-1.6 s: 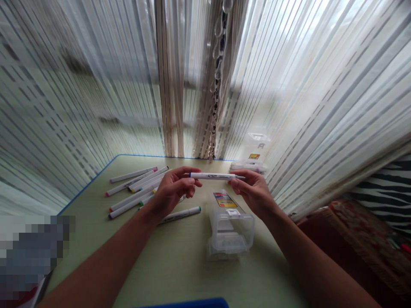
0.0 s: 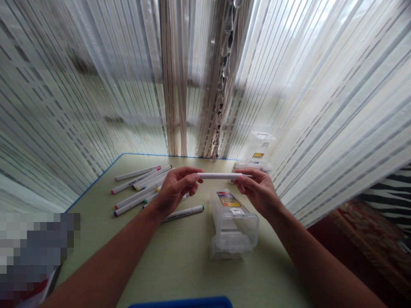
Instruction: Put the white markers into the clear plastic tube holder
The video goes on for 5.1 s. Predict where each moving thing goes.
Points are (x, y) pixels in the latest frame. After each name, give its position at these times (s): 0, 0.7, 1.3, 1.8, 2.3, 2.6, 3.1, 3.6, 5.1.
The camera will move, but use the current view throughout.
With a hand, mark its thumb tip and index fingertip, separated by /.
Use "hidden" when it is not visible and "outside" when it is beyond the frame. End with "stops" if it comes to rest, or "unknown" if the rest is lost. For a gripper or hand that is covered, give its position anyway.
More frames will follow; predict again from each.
left hand: (200, 177)/(203, 173) (198, 176)/(202, 173) (199, 175)/(202, 174) (197, 174)/(201, 173) (199, 176)/(201, 172) (197, 177)/(201, 172) (204, 180)/(201, 179) (207, 182)/(203, 184) (204, 185)/(207, 182)
right hand: (238, 178)/(236, 172) (238, 178)/(236, 173) (237, 181)/(235, 171) (237, 180)/(236, 171) (237, 179)/(237, 170) (237, 179)/(237, 170) (235, 184)/(235, 175) (233, 187)/(234, 178) (237, 182)/(237, 174)

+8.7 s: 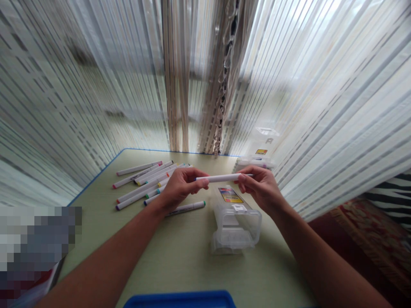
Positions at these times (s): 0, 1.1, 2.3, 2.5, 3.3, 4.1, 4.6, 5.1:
left hand: (210, 182)/(210, 180) (209, 183)/(210, 181) (207, 183)/(212, 179) (208, 183)/(211, 180) (210, 182)/(209, 183) (203, 177)/(212, 177) (204, 176)/(211, 175) (209, 179)/(212, 177)

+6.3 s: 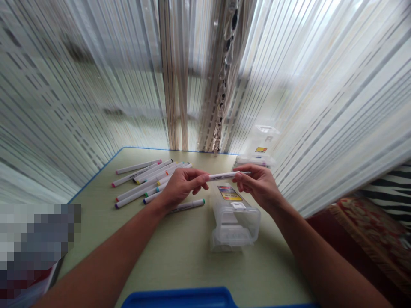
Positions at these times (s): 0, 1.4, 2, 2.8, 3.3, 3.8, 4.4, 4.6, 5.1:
white marker with blue end: (223, 175) (222, 173) (221, 172) (224, 172) (223, 171) (224, 172) (221, 172) (224, 172) (244, 161)
left hand: (210, 177)/(212, 179) (208, 172)/(210, 171) (209, 175)/(204, 172) (207, 171)/(209, 173) (209, 173)/(210, 171) (208, 172)/(209, 170) (207, 173)/(206, 167) (205, 168)/(206, 166) (203, 165)/(208, 167)
right hand: (235, 175)/(234, 172) (238, 171)/(238, 172) (237, 171)/(234, 170) (236, 175)/(235, 166) (237, 173)/(236, 169) (236, 175)/(236, 168) (233, 179)/(233, 169) (232, 183)/(232, 171) (265, 165)/(259, 158)

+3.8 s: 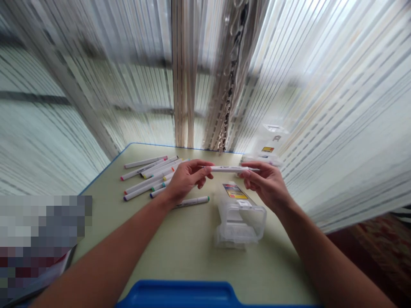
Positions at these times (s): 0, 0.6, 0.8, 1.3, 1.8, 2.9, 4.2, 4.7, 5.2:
white marker with blue end: (230, 169) (227, 169) (231, 170) (252, 159) (295, 262) (291, 183) (268, 178) (292, 221) (299, 243)
left hand: (214, 169)/(215, 167) (214, 170)/(212, 164) (211, 165)/(212, 163) (211, 161)/(215, 165) (232, 198)/(233, 187) (312, 203)/(311, 182) (253, 184)/(250, 174) (300, 254)/(289, 220) (254, 234)/(253, 218)
right hand: (243, 173)/(242, 166) (240, 177)/(239, 167) (239, 181)/(238, 169) (274, 164)/(268, 156) outside/(340, 289) (282, 185)/(279, 178) (291, 182)/(289, 174) (308, 225)/(300, 212) (323, 257)/(331, 243)

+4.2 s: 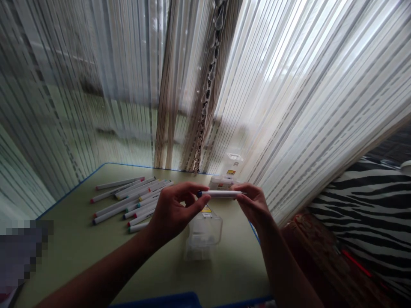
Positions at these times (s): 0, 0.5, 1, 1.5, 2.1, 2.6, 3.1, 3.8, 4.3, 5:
white marker with blue end: (222, 194) (233, 222) (238, 238) (222, 246) (197, 241) (196, 239) hidden hidden hidden hidden
left hand: (210, 198)/(209, 191) (229, 237)/(226, 218) (209, 234)/(210, 223) (192, 219)/(194, 213) (190, 221)/(197, 210) (191, 222)/(198, 215) (191, 222)/(199, 216) (190, 220)/(197, 213) (189, 218)/(194, 211) (187, 215)/(191, 209)
right hand: (236, 197)/(236, 191) (245, 225)/(243, 218) (254, 248)/(258, 236) (231, 261)/(232, 251) (196, 252)/(196, 245) (193, 247)/(194, 235) (190, 247)/(195, 228) (197, 251)/(202, 229) (188, 252)/(195, 227) (209, 253)/(207, 233)

